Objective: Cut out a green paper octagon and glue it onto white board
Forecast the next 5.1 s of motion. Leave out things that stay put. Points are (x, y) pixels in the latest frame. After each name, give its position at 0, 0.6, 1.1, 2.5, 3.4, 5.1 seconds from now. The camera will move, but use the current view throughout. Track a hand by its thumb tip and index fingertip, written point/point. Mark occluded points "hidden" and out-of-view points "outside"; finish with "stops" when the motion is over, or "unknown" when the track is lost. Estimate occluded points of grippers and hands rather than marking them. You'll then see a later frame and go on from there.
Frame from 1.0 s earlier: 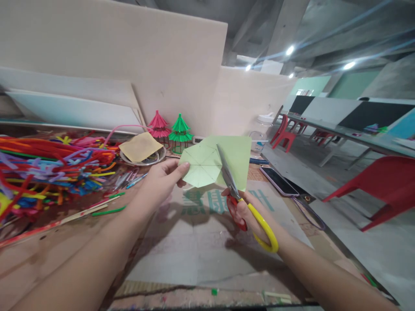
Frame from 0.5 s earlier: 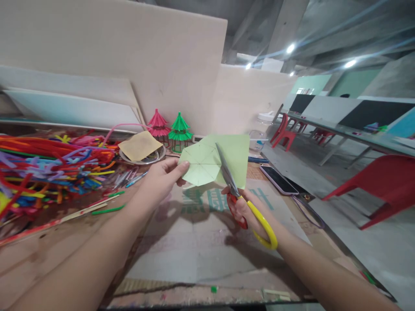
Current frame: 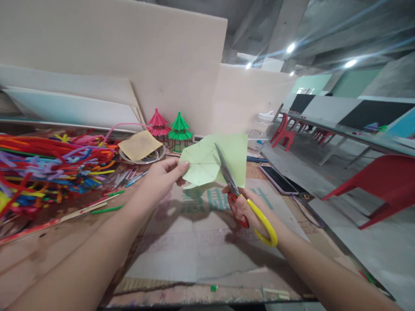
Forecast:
left hand: (194, 163)/(189, 173) (195, 163)/(189, 172) (195, 163)/(190, 172) (195, 163)/(189, 173) (195, 163)/(189, 174) (198, 171)/(192, 175)

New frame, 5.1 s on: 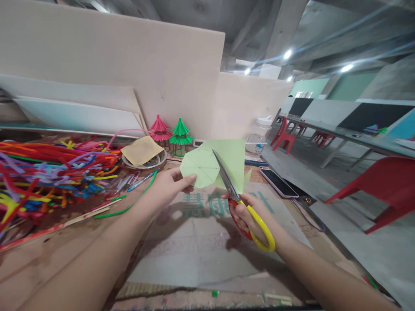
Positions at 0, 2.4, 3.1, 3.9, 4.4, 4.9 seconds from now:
green paper offcut: (233, 160) (238, 175) (240, 176) (243, 177) (242, 176) (237, 176)

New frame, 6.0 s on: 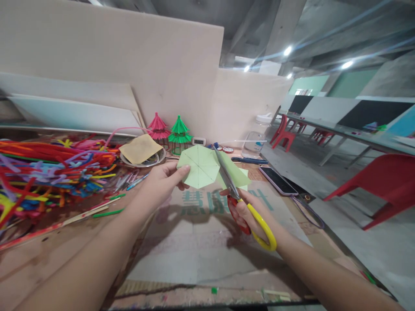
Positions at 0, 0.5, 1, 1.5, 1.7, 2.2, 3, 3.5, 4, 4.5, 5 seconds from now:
green paper octagon: (198, 166) (198, 166) (199, 166) (198, 167) (198, 167) (198, 167) (197, 166) (193, 173) (188, 167) (193, 165) (194, 169)
green paper offcut: (235, 174) (235, 174) (234, 174) (234, 174) (235, 174) (234, 175) (216, 188) (208, 205) stops
left hand: (194, 168)/(193, 173) (195, 169)/(193, 173) (194, 168)/(192, 174) (195, 168)/(193, 174) (195, 168)/(192, 174) (194, 168)/(192, 174) (193, 167)/(190, 175) (189, 162)/(184, 173) (177, 161)/(178, 163) (184, 162)/(182, 170) (185, 164)/(177, 175)

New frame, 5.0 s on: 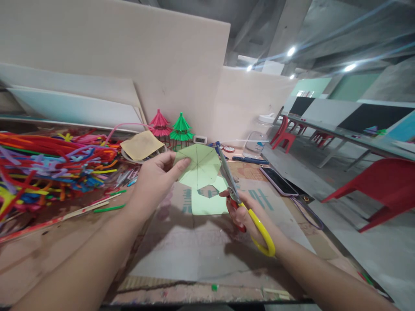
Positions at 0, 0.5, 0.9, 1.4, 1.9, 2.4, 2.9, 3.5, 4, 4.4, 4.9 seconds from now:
green paper octagon: (197, 166) (198, 167) (198, 167) (199, 167) (198, 166) (186, 170) (181, 175) (179, 175) (186, 173) (191, 181) (192, 184)
red and yellow scissors: (237, 199) (238, 199) (238, 199) (238, 199) (237, 196) (251, 179) (235, 180) (239, 180) stops
green paper offcut: (209, 203) (209, 203) (209, 203) (209, 203) (209, 203) (209, 203) (209, 203) (207, 185) (224, 167) (258, 179) hidden
left hand: (189, 161)/(179, 172) (189, 161)/(182, 171) (190, 162)/(184, 171) (190, 162)/(182, 173) (190, 162)/(184, 171) (181, 168)/(176, 175) (177, 175)/(174, 173) (175, 175)/(172, 172) (180, 171)/(178, 172) (186, 178)/(183, 182) (188, 179)/(184, 184)
right hand: (237, 209)/(221, 198) (236, 209)/(221, 197) (238, 209)/(222, 197) (236, 209)/(222, 198) (236, 203)/(223, 196) (245, 185)/(246, 173) (230, 193)/(233, 174) (213, 189)/(211, 190) (229, 165)/(225, 175) (249, 161)/(251, 174) (249, 156)/(242, 175)

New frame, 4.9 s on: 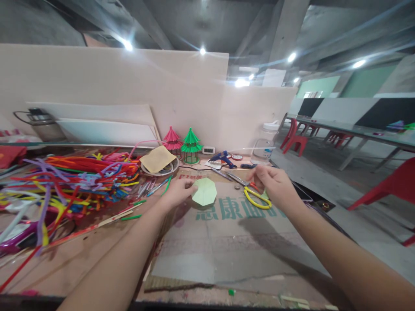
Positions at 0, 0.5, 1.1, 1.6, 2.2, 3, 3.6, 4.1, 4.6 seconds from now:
green paper octagon: (204, 192) (204, 194) (208, 198) (214, 200) (215, 202) (216, 202) (223, 212) stops
left hand: (200, 188)/(197, 192) (200, 190)/(198, 191) (206, 194)/(204, 191) (214, 217)/(214, 208) (216, 218)/(214, 217) (218, 220)/(216, 213) (218, 213)/(219, 212) (216, 189)/(213, 184) unknown
right hand: (254, 164)/(250, 182) (265, 167)/(259, 179) (314, 165)/(315, 161) (236, 187)/(233, 189) (214, 196)/(211, 196) (217, 192)/(214, 195) (221, 180)/(221, 180) (219, 181)/(219, 181) (218, 181)/(218, 182)

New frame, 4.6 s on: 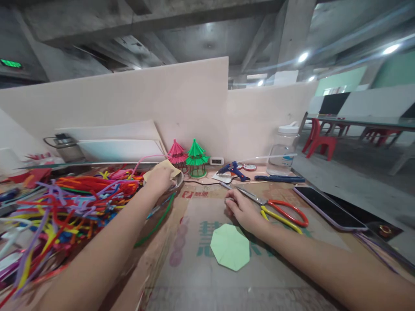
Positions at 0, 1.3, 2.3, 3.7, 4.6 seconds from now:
silver coin: hidden hidden hidden (235, 213) (236, 225)
right hand: (226, 200)/(226, 202) (232, 241)/(234, 245) (233, 240)/(236, 245) (235, 215)/(233, 207) (237, 228)/(233, 225)

